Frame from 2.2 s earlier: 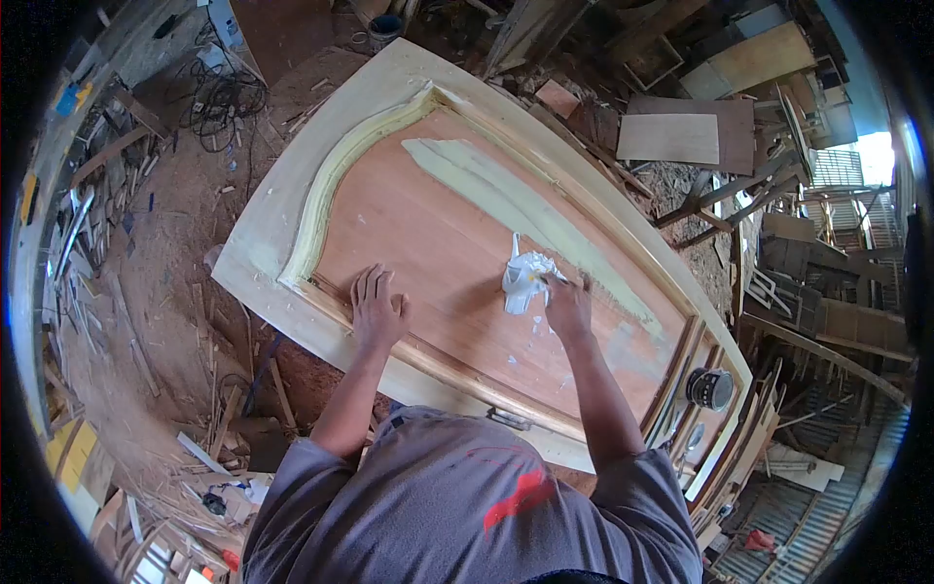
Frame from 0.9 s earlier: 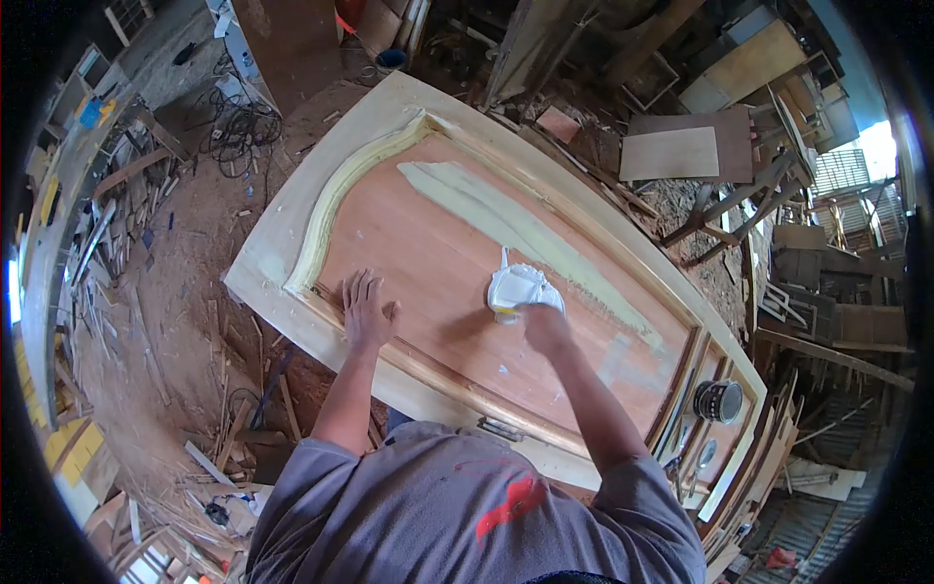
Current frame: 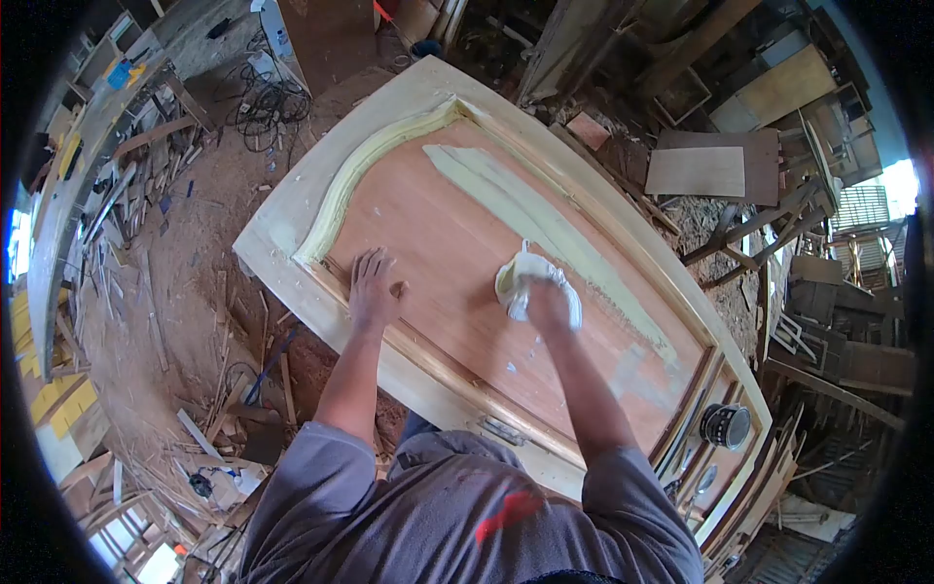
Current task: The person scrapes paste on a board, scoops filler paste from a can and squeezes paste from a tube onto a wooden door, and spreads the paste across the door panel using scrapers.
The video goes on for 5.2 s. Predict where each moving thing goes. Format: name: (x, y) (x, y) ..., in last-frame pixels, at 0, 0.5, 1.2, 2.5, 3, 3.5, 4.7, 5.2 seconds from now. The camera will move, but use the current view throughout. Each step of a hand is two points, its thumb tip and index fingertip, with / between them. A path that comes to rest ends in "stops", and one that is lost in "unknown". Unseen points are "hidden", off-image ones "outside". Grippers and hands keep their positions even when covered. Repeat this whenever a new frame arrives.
putty knife with metal blade: (525, 283) (535, 316) (543, 304) (541, 293) (530, 308) (518, 242) (517, 260) (559, 306)
right hand: (536, 294)/(527, 285) (539, 332)/(529, 318) (535, 327)/(537, 320) (548, 306)/(544, 294) (540, 317)/(534, 309) (544, 248)/(525, 240) (514, 276)/(515, 275) (565, 309)/(566, 309)

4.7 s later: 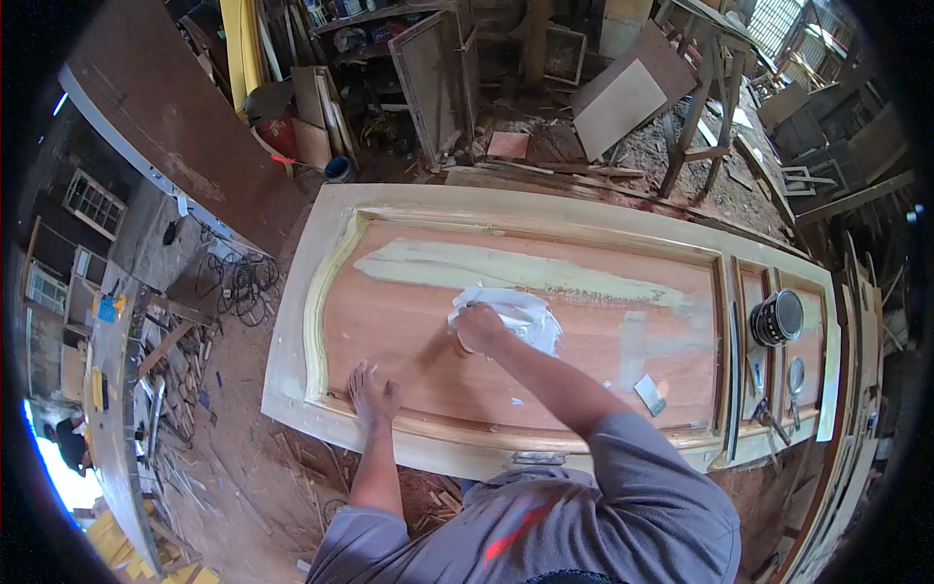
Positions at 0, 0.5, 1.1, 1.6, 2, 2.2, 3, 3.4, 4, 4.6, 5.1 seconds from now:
putty knife with metal blade: (461, 314) (522, 329) (520, 339) (536, 337) (462, 337) (522, 331) (509, 325) (483, 323) (458, 289) (479, 327) (495, 312)
right hand: (466, 328)/(468, 326) (527, 328)/(530, 327) (516, 347)/(528, 345) (527, 350)/(535, 346) (473, 345)/(473, 343) (535, 333)/(531, 334) (523, 321)/(528, 319) (499, 323)/(496, 326) (463, 293)/(466, 292) (494, 334)/(478, 326) (510, 318)/(497, 316)

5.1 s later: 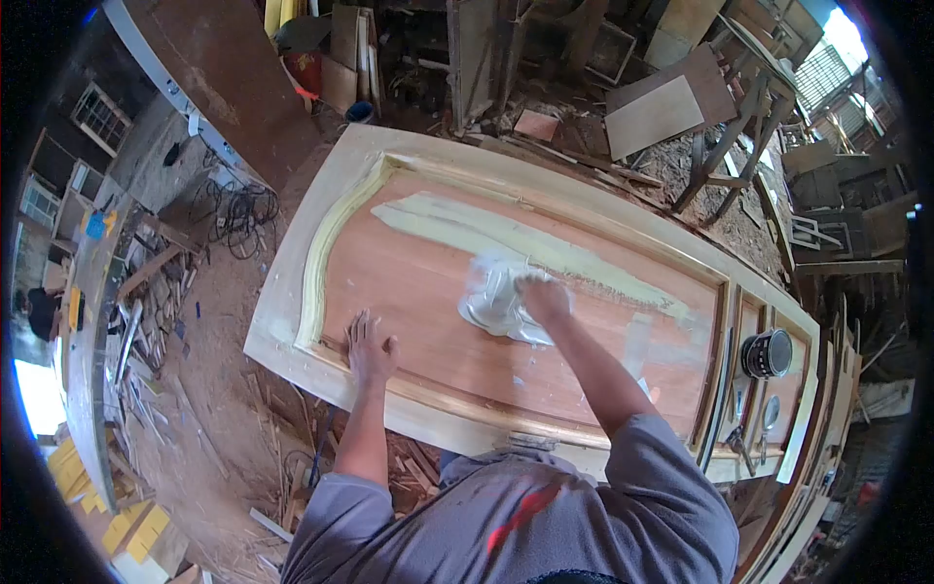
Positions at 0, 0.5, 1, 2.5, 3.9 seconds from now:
putty knife with metal blade: (515, 286) (519, 309) (510, 314) (503, 318) (529, 320)
right hand: (530, 295)/(517, 290) (531, 309)/(526, 305) (516, 323)/(509, 319) (516, 305)/(521, 309) (540, 328)/(533, 326)

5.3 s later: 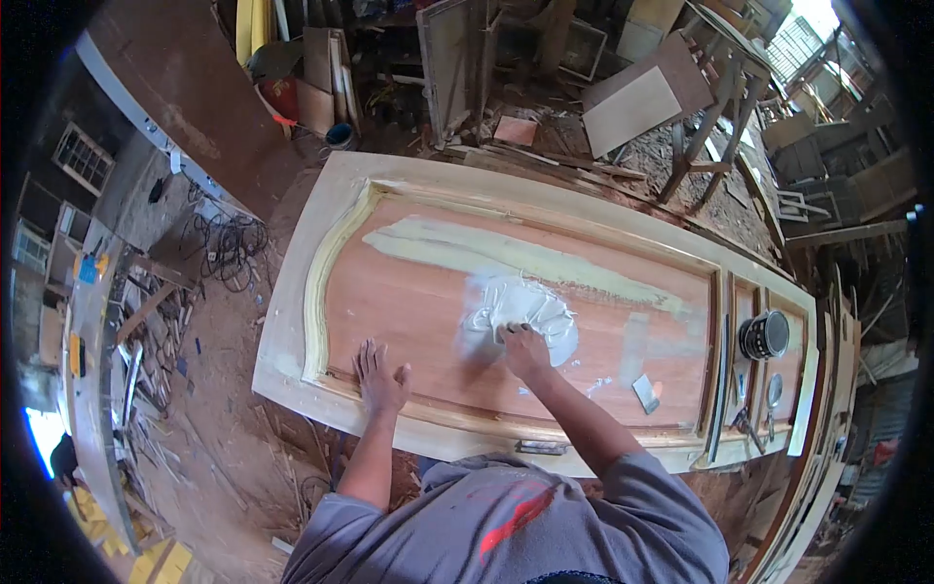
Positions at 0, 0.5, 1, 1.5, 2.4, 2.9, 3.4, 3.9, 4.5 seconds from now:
putty knife with metal blade: (505, 330) (494, 311) (483, 295) (499, 319) (486, 332) (506, 324) (512, 343) (525, 317) (504, 294)
right hand: (513, 338)/(504, 323) (512, 311)/(501, 301) (497, 305)/(488, 298) (510, 328)/(497, 321) (506, 331)/(492, 329) (514, 327)/(502, 318) (523, 354)/(508, 344) (538, 323)/(526, 315) (518, 278)/(521, 278)

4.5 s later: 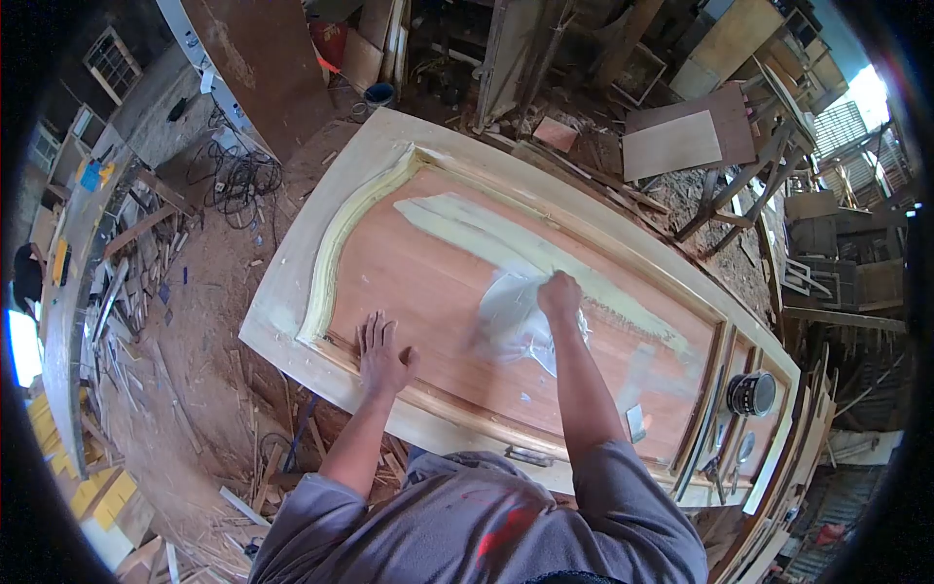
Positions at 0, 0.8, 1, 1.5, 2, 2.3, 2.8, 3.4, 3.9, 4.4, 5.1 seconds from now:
putty knife with metal blade: (531, 296) (600, 344) (534, 329) (584, 355) (491, 320) (581, 366) (491, 331) (476, 321) (528, 365) (553, 362) (569, 348)
right hand: (550, 284)/(551, 285) (609, 348)/(606, 342) (551, 323)/(554, 322) (598, 369)/(587, 360) (496, 330)/(498, 330) (589, 379)/(583, 372) (497, 340)/(495, 338) (474, 336)/(481, 336) (532, 365)/(541, 371) (563, 371)/(557, 368) (577, 353)/(570, 351)

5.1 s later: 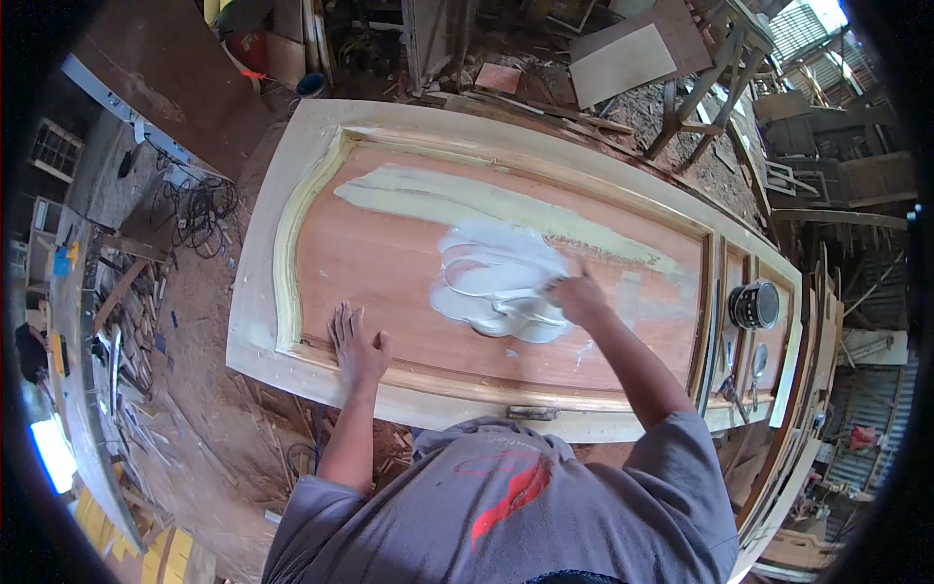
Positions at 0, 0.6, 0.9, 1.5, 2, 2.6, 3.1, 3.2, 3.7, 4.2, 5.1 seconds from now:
putty knife with metal blade: (544, 293) (450, 273) (588, 294) (529, 295) (550, 307) (496, 273) (537, 285) (516, 275) (399, 194) (363, 238) (579, 309)
right hand: (553, 297)/(546, 297) (460, 281)/(463, 282) (596, 301)/(587, 296) (534, 299)/(531, 288) (563, 313)/(561, 306) (508, 273)/(507, 264) (549, 287)/(554, 288) (525, 273)/(530, 277) (407, 191)/(409, 184) (366, 259)/(365, 246) (580, 303)/(582, 308)

